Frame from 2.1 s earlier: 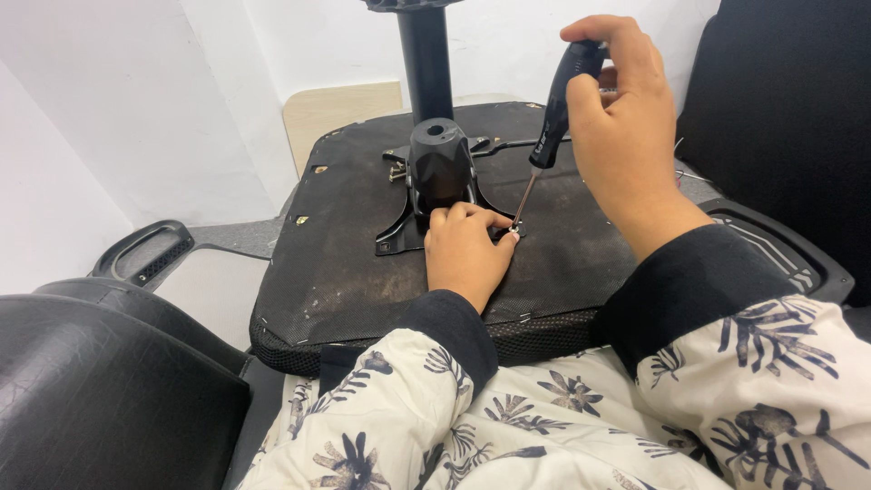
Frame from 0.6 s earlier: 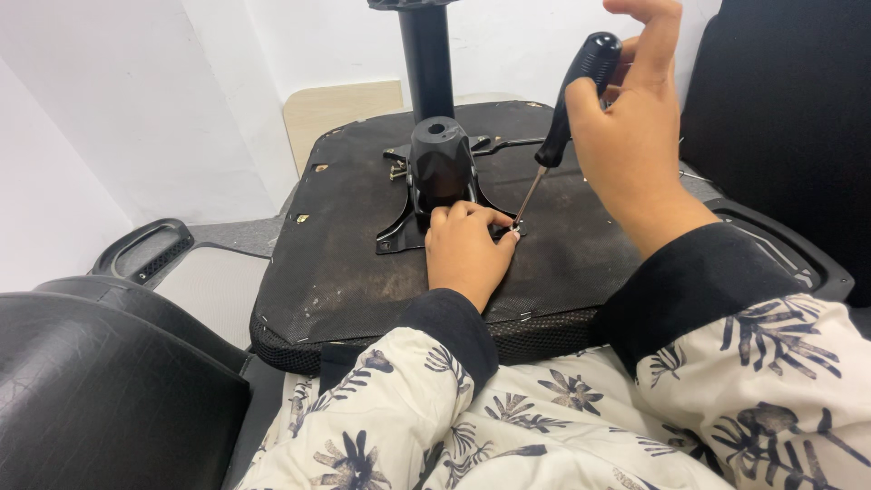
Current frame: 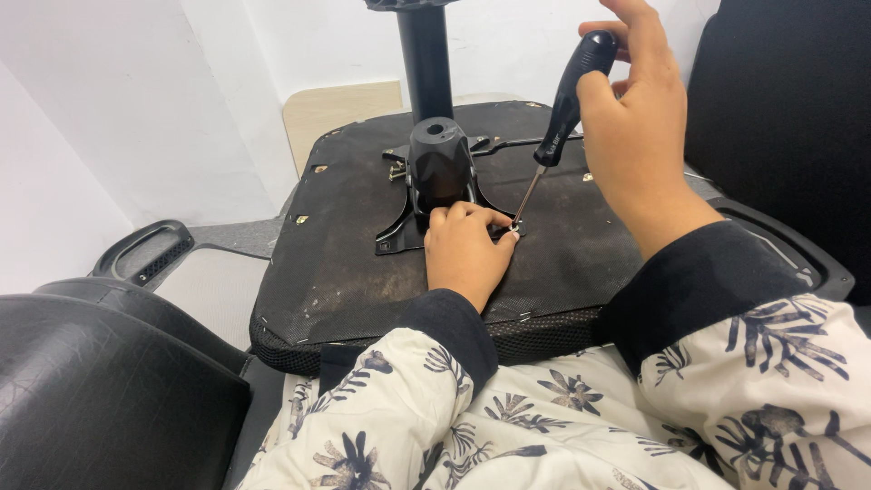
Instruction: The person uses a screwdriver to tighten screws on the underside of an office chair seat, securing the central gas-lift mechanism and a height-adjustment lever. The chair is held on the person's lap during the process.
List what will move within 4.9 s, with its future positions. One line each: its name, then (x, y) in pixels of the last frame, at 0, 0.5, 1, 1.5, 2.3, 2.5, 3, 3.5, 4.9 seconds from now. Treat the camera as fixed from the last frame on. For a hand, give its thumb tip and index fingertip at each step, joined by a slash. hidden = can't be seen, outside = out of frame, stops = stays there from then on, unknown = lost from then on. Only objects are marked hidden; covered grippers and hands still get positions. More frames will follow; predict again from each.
black-handled screwdriver: (561, 128) (561, 128) (548, 128) (543, 126) (551, 126) (554, 131) (548, 128) (558, 128) (555, 130)
right hand: (587, 68)/outside (584, 76)/(585, 12) (552, 82)/(577, 5) (559, 86)/(554, 34) (583, 80)/(572, 40) (556, 75)/(569, 55) (577, 66)/(561, 39) (585, 65)/(603, 27) (553, 83)/(573, 51)

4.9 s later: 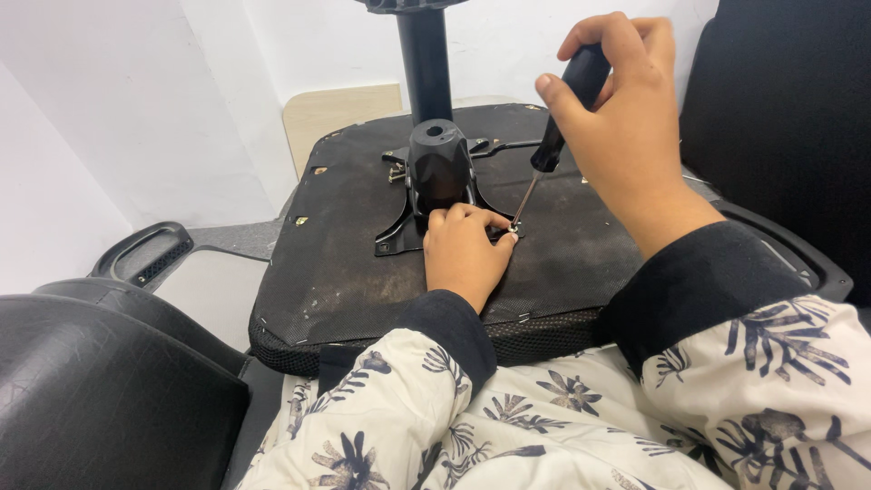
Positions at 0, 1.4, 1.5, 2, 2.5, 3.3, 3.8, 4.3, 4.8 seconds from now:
right hand: (553, 86)/(573, 54) (545, 80)/(568, 38) (553, 75)/(577, 28) (553, 79)/(561, 33) (554, 74)/(570, 44) (545, 81)/(563, 39) (559, 69)/(561, 31) (549, 80)/(564, 21) (551, 92)/(561, 38)

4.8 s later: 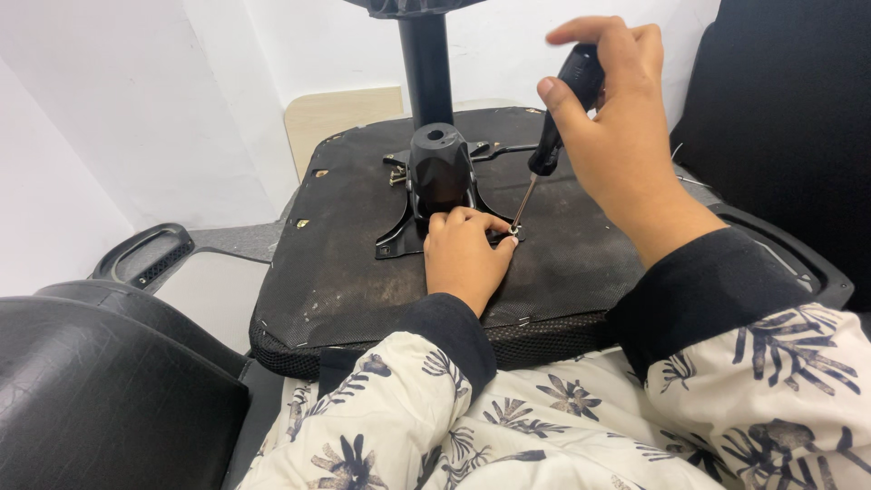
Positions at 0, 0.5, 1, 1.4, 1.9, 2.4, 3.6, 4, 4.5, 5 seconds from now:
black-handled screwdriver: (553, 135) (553, 136) (617, 101) (596, 147) (538, 205) stops
left hand: (512, 243)/(505, 233) (513, 243)/(505, 233) (515, 236)/(514, 226) (521, 236)/(502, 222) (520, 232)/(499, 226) (522, 232)/(503, 225) (522, 233)/(511, 236) (518, 228)/(518, 218) stops
right hand: (552, 96)/(561, 44) (546, 93)/(573, 38) (639, 52)/(701, 12) (603, 130)/(652, 102) (554, 201)/(579, 199) (554, 205)/(570, 207) stops

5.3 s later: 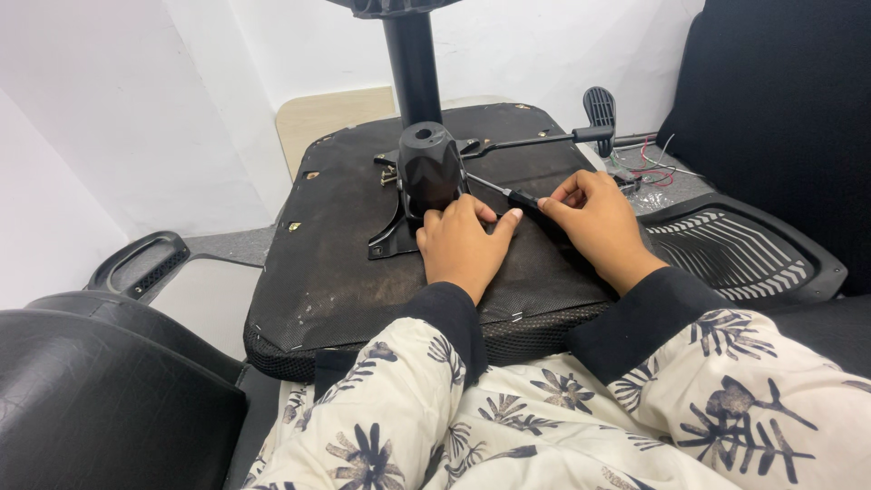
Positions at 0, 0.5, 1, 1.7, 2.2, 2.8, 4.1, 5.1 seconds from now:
left hand: (515, 223)/(491, 223) (514, 220)/(491, 227) (517, 223)/(492, 226) (513, 226)/(508, 226) (510, 225)/(507, 224) (515, 226)/(497, 232) (515, 228)/(502, 214) (533, 223)/(496, 206)

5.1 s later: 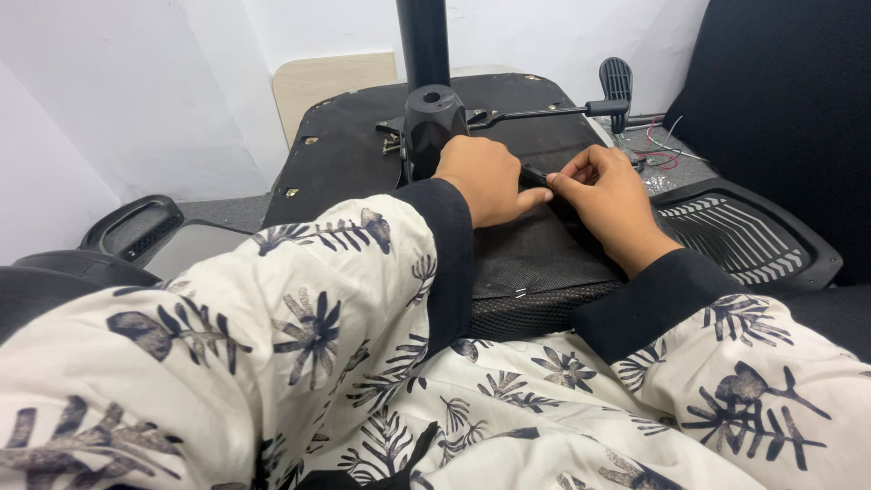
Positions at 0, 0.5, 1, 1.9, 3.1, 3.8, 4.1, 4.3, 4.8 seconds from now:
left hand: (541, 199)/(503, 180) (530, 203)/(486, 203) (530, 200)/(507, 188) (509, 205)/(509, 186) (518, 200)/(507, 184) (536, 195)/(504, 180) (510, 207)/(517, 194) (513, 200)/(501, 194) (513, 200)/(517, 191)

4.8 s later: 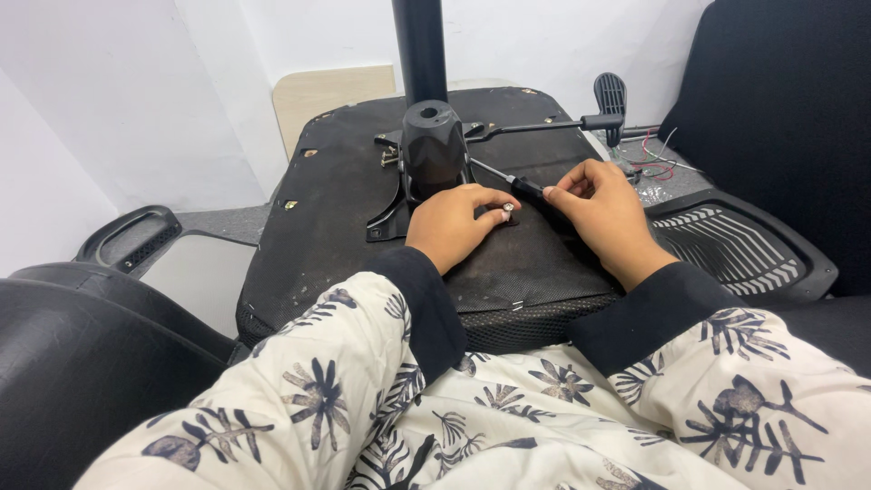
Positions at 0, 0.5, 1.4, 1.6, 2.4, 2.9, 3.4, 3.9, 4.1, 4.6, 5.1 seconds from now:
black-handled screwdriver: (529, 191) (530, 192) (528, 190) (529, 190) (529, 190) (529, 190) (570, 183) (575, 218) (588, 202) (672, 97) (648, 116)
metal screw: (508, 208) (511, 207) (526, 217) (526, 216) (385, 207) (388, 175) (400, 190) (400, 190) (400, 190) (400, 190) hidden
left hand: (509, 214)/(513, 205) (512, 217)/(512, 205) (516, 215)/(515, 206) (515, 216)/(512, 216) (376, 207)/(371, 209) (380, 176)/(373, 184) (310, 219)/(262, 231) (297, 212)/(270, 232) (291, 212)/(271, 232) (306, 263)/(228, 260) (361, 224)/(367, 217)
right hand: (546, 193)/(565, 198) (547, 192)/(564, 197) (546, 193)/(564, 199) (546, 193)/(563, 199) (547, 193)/(562, 200) (549, 195)/(563, 197) (593, 208)/(602, 185) (606, 248)/(606, 227) (620, 223)/(618, 202) (657, 113)/(683, 115) (630, 136)/(659, 131)

